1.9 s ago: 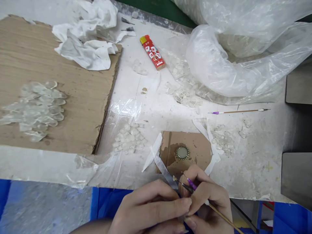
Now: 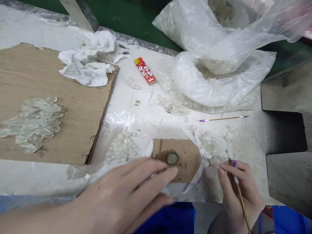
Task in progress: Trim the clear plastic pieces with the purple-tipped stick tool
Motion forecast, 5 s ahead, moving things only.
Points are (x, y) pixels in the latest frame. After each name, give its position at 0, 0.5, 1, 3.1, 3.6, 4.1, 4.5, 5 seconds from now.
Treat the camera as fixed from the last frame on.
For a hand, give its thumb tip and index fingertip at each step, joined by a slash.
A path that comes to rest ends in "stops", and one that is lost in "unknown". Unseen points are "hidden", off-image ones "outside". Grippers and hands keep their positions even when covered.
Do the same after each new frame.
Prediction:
purple-tipped stick tool: (238, 187) (220, 211) (190, 199) (200, 212) (202, 212) (205, 212) (189, 194) (192, 194)
clear plastic piece: hidden hidden (152, 181) (159, 190) (158, 193) (160, 193) (157, 200) (161, 200)
left hand: (167, 186)/(176, 168) (182, 121)/(182, 128) (136, 182)/(152, 196) (172, 219)/(166, 194) (170, 224)/(165, 196) (170, 219)/(167, 193) (182, 213)/(178, 183) (171, 224)/(173, 198)
right hand: (217, 169)/(217, 168) (206, 178)/(199, 167) (178, 175)/(174, 177) (206, 221)/(191, 210) unknown

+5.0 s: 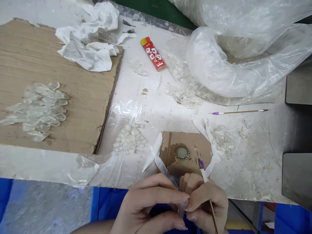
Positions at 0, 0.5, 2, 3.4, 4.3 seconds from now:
purple-tipped stick tool: (209, 195) (207, 194) (208, 195) (221, 197) (222, 211)
clear plastic piece: (182, 209) (181, 210) (179, 209) (257, 140) (257, 140)
left hand: (186, 225)/(191, 201) (188, 229)/(194, 204) (186, 227)/(193, 202) (188, 121)/(202, 128) (174, 183)/(181, 189)
right hand: (186, 218)/(179, 215) (184, 221)/(181, 226) (182, 220)/(177, 216) (197, 168)/(197, 171) (218, 198)/(203, 190)

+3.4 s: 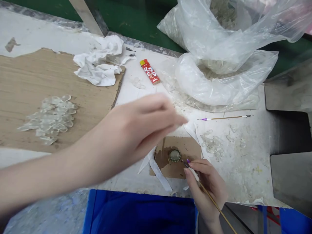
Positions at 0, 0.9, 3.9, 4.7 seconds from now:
purple-tipped stick tool: (206, 191) (201, 196) (202, 199) (189, 198)
clear plastic piece: hidden (165, 182) (165, 189) (168, 202)
left hand: (172, 122)/(185, 129) (165, 180)/(170, 183) (172, 208)/(172, 183) (174, 219)/(175, 196)
right hand: (186, 167)/(186, 169) (199, 187)/(187, 181) (206, 200)/(202, 192) (173, 214)/(172, 220)

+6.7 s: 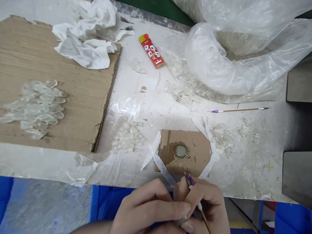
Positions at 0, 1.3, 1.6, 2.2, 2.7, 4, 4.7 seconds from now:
purple-tipped stick tool: (201, 208) (199, 209) (198, 207) (199, 209) (207, 213) (224, 193) (214, 187)
clear plastic piece: (180, 222) (174, 217) (175, 217) (176, 218) (181, 208) hidden hidden
left hand: (179, 231)/(188, 208) outside/(185, 206) outside/(187, 210) outside/(187, 207) (193, 232)/(195, 201) (159, 89)/(166, 94) (167, 185)/(181, 175)
right hand: outside/(185, 232) (179, 229)/(174, 230) (179, 232)/(178, 232) (181, 233)/(174, 232) (192, 211)/(178, 213) (196, 161)/(189, 162) (196, 164)/(191, 162)

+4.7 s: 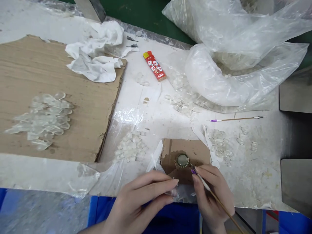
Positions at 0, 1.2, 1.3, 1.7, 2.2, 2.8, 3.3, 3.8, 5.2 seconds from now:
purple-tipped stick tool: (214, 197) (218, 228) (218, 227) (218, 227) (217, 227) (203, 204) (208, 206) (208, 208) (206, 212)
clear plastic piece: (173, 190) (179, 203) (180, 204) (180, 206) (180, 207) (181, 215) (182, 217) (184, 217) (182, 222)
left hand: (169, 195)/(182, 185) (182, 217)/(186, 196) (184, 221)/(186, 196) (185, 222)/(187, 196) (184, 224)/(187, 198) (182, 224)/(187, 203) (185, 227)/(191, 206) (187, 227)/(193, 207) (176, 225)/(198, 209)
right hand: (196, 173)/(192, 172) (204, 225)/(186, 202) unknown

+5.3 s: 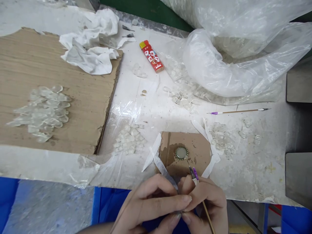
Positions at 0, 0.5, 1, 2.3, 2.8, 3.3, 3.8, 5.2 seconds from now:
purple-tipped stick tool: (203, 202) (204, 206) (208, 208) (208, 207) (255, 195) (238, 210) (204, 193) (222, 188)
clear plastic piece: (179, 212) (179, 214) (184, 214) (186, 216) hidden hidden hidden hidden
clear plastic piece: hidden hidden hidden hidden hidden (168, 86) (155, 177) (171, 198)
left hand: (174, 217)/(194, 199) (175, 212)/(192, 205) (178, 226)/(190, 212) (180, 225)/(197, 212) (166, 164)/(177, 149) (162, 83)/(165, 85) (141, 175)/(162, 174) (184, 216)/(178, 185)
right hand: (173, 212)/(187, 222) (172, 216)/(178, 224) (185, 222)/(176, 226) (183, 223)/(182, 233) (232, 164)/(236, 165) (218, 174)/(210, 169) (189, 168)/(188, 168) (217, 189)/(197, 200)

